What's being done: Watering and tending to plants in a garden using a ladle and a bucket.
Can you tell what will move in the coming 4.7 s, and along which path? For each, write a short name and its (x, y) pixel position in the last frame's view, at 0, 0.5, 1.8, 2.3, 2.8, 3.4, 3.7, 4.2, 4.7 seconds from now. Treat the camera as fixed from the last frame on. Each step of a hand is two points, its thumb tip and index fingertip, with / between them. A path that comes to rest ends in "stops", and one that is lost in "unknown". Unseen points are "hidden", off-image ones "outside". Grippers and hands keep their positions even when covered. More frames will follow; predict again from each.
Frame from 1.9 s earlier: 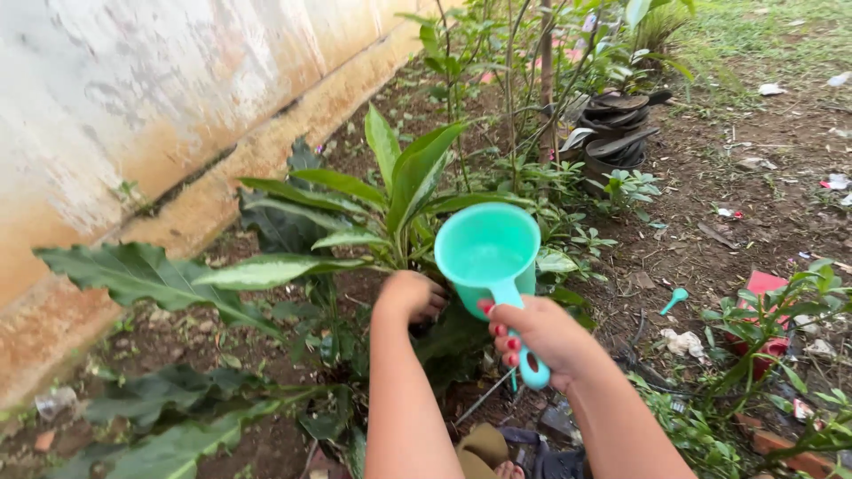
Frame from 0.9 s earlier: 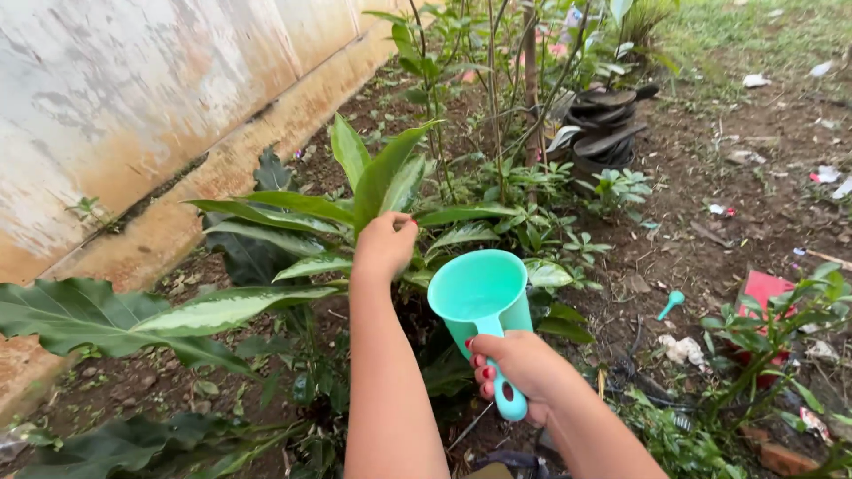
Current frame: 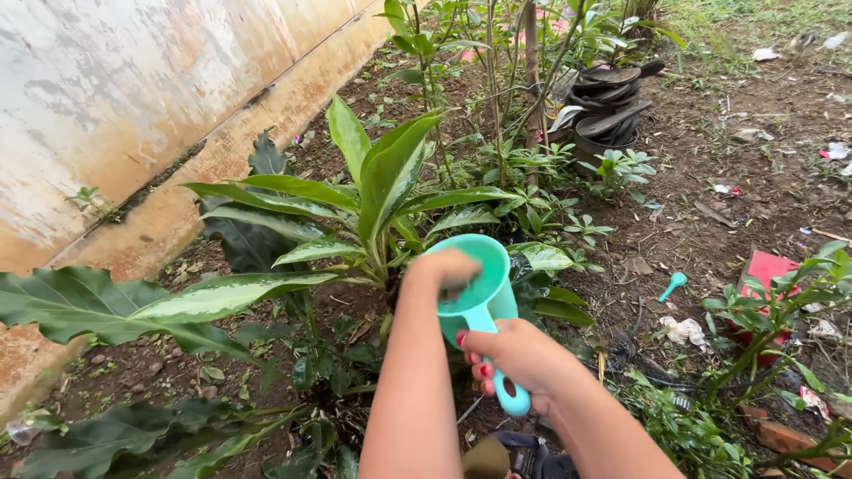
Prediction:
turquoise plastic water ladle: (477, 295) (480, 290) (481, 289) (471, 291) (478, 286) (478, 285) (473, 285) (474, 279) (475, 278)
left hand: (477, 275)/(471, 286) (400, 218)/(395, 222) (412, 215)/(401, 217) (482, 267)/(472, 268) (434, 217)/(427, 234) (463, 240)/(451, 234) (482, 273)/(476, 264) (432, 211)/(414, 218) (481, 242)/(470, 239)
right hand: (458, 340)/(472, 352) (469, 332)/(480, 339) (470, 332)/(483, 340) (463, 348)/(463, 349) (469, 334)/(477, 341) (460, 334)/(473, 347) (457, 343)/(466, 349) (466, 331)/(470, 336) (463, 334)/(459, 330)

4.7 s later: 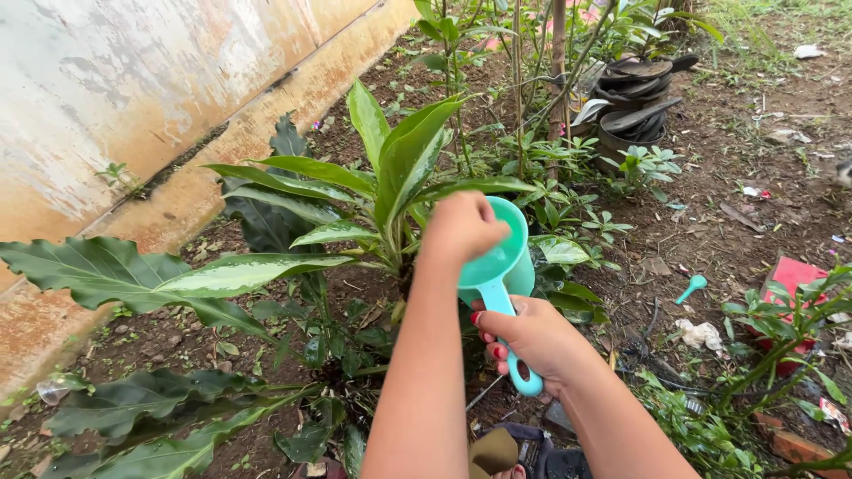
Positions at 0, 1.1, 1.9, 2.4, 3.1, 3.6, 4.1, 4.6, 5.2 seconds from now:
turquoise plastic water ladle: (493, 266) (505, 259) (511, 263) (501, 263) (497, 275) (494, 267) stops
left hand: (500, 232)/(488, 228) (410, 189)/(409, 184) (506, 260)/(500, 251) (430, 191)/(421, 194) (503, 260)/(494, 254) (436, 186)/(427, 192) (437, 193)/(428, 203) (496, 260)/(489, 255) (423, 193)/(421, 209)
right hand: (477, 321)/(473, 317) (496, 309)/(504, 319) (489, 324)/(496, 331) (500, 315)/(502, 323) (487, 331)/(495, 337) (497, 319)/(501, 330) (498, 322)/(502, 330) (489, 332)/(493, 340) (501, 317)/(508, 332)

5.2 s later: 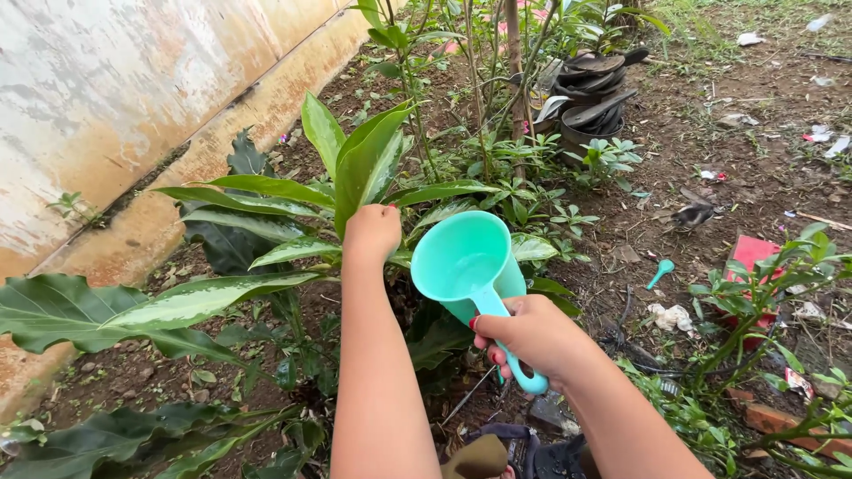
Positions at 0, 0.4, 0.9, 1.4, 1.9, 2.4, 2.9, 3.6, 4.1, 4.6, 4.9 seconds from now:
turquoise plastic water ladle: (469, 274) (463, 274) (476, 286) (474, 273) (469, 272) (475, 280) (480, 266) (479, 277) (475, 269) stops
left hand: (391, 207)/(391, 222) (415, 223)/(418, 234) (472, 273)/(467, 268) (382, 197)/(384, 227) (423, 214)/(424, 224) (484, 266)/(465, 282) (381, 190)/(382, 221) (479, 264)/(474, 252) (386, 196)/(393, 221) (381, 208)/(376, 215) (461, 221)/(457, 226)
right hand: (475, 326)/(483, 340) (471, 331)/(476, 342) (468, 338)/(475, 352) (479, 323)/(486, 341) (476, 328)/(481, 339) (478, 332)/(483, 343) (487, 320)/(492, 334) (480, 335)/(485, 346) (488, 320)/(489, 334) (492, 316)/(494, 327) (486, 324)/(491, 335)

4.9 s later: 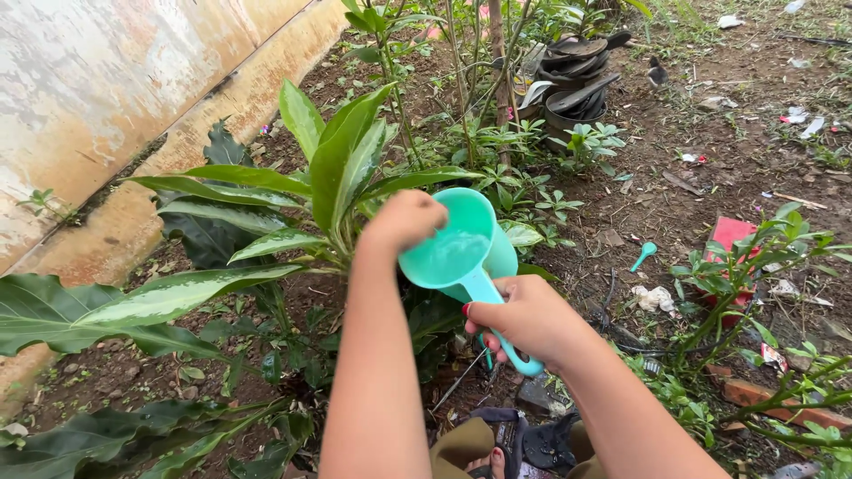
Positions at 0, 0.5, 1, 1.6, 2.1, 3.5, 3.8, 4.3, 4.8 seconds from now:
turquoise plastic water ladle: (462, 257) (482, 259) (470, 257) (464, 258) (470, 270) (458, 267) (458, 259) (448, 257) (414, 254)
left hand: (443, 211)/(440, 216) (477, 257)/(470, 248) (387, 190)/(392, 211) (375, 190)/(380, 203) (462, 262)/(459, 257) (463, 245)/(454, 248) (377, 189)/(371, 204) (381, 195)/(379, 195) (363, 263)/(393, 251)
right hand: (469, 314)/(474, 326) (475, 313)/(481, 325) (479, 305)/(482, 321) (474, 310)/(477, 320) (464, 326)/(471, 341) (466, 324)/(469, 336) (468, 314)/(472, 325) (460, 315)/(460, 324) (450, 305)/(436, 304)

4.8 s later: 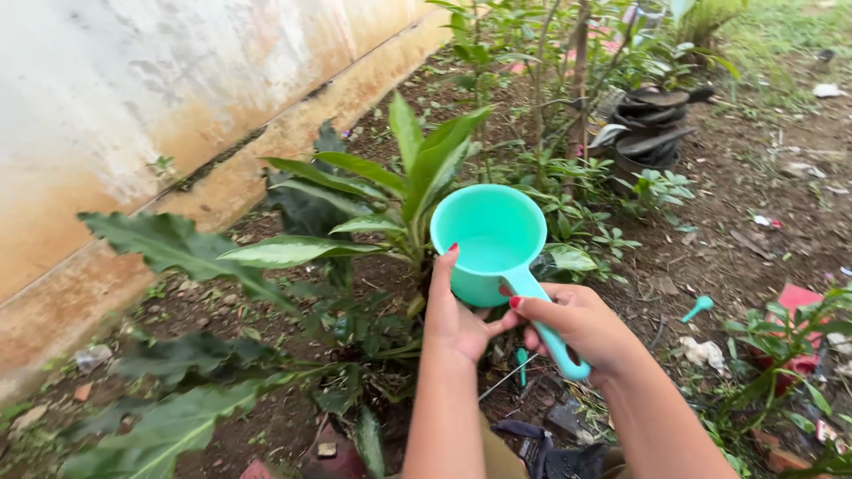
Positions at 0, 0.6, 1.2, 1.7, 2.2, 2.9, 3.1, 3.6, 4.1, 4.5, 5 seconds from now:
turquoise plastic water ladle: (493, 253) (480, 311) (471, 300) (453, 301) (458, 307) (458, 304) (460, 304) (454, 300) stops
left hand: (450, 251)/(469, 249) (454, 300)/(420, 329) (444, 299)/(417, 327) (425, 298)/(402, 326) (431, 300)/(404, 330) (433, 303)/(408, 327) (436, 304)/(410, 326) (427, 304)/(403, 330) stops
right hand: (520, 301)/(505, 300) (494, 280)/(485, 269) (420, 198)/(439, 202) (453, 50)/(458, 43) (433, 261)/(415, 256) (411, 155)/(426, 148) (408, 108)/(406, 105) (401, 229)/(395, 224) (439, 302)/(451, 306) (406, 159)/(415, 155) (424, 277)/(416, 267)

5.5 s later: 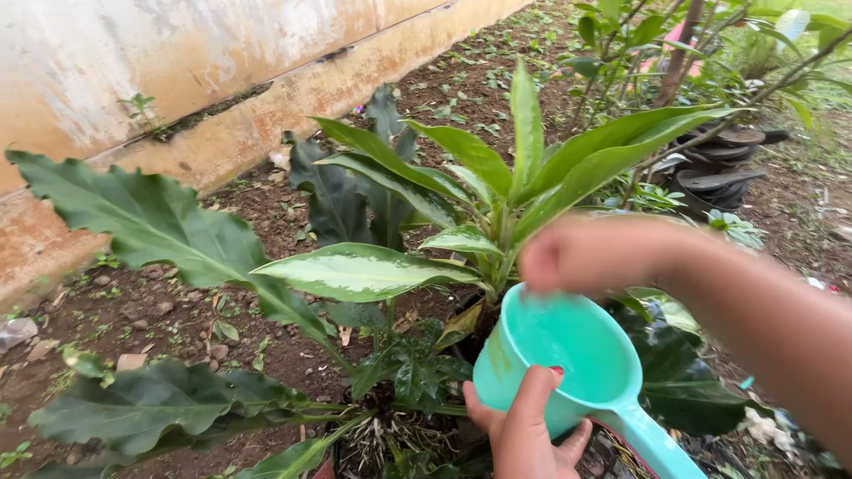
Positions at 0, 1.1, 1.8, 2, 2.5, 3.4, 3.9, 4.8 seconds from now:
left hand: (543, 368)/(467, 388) (529, 371)/(457, 388) (532, 376)/(458, 393) (531, 371)/(459, 396) (525, 370)/(452, 391) (538, 370)/(458, 378) (541, 369)/(458, 385) (529, 371)/(457, 383)
right hand: (536, 289)/(554, 295) (555, 337)/(530, 314) (541, 157)/(556, 149) (577, 111)/(583, 97) (624, 148)/(620, 142) (527, 316)/(542, 330) (533, 193)/(515, 189) (539, 392)/(538, 390)

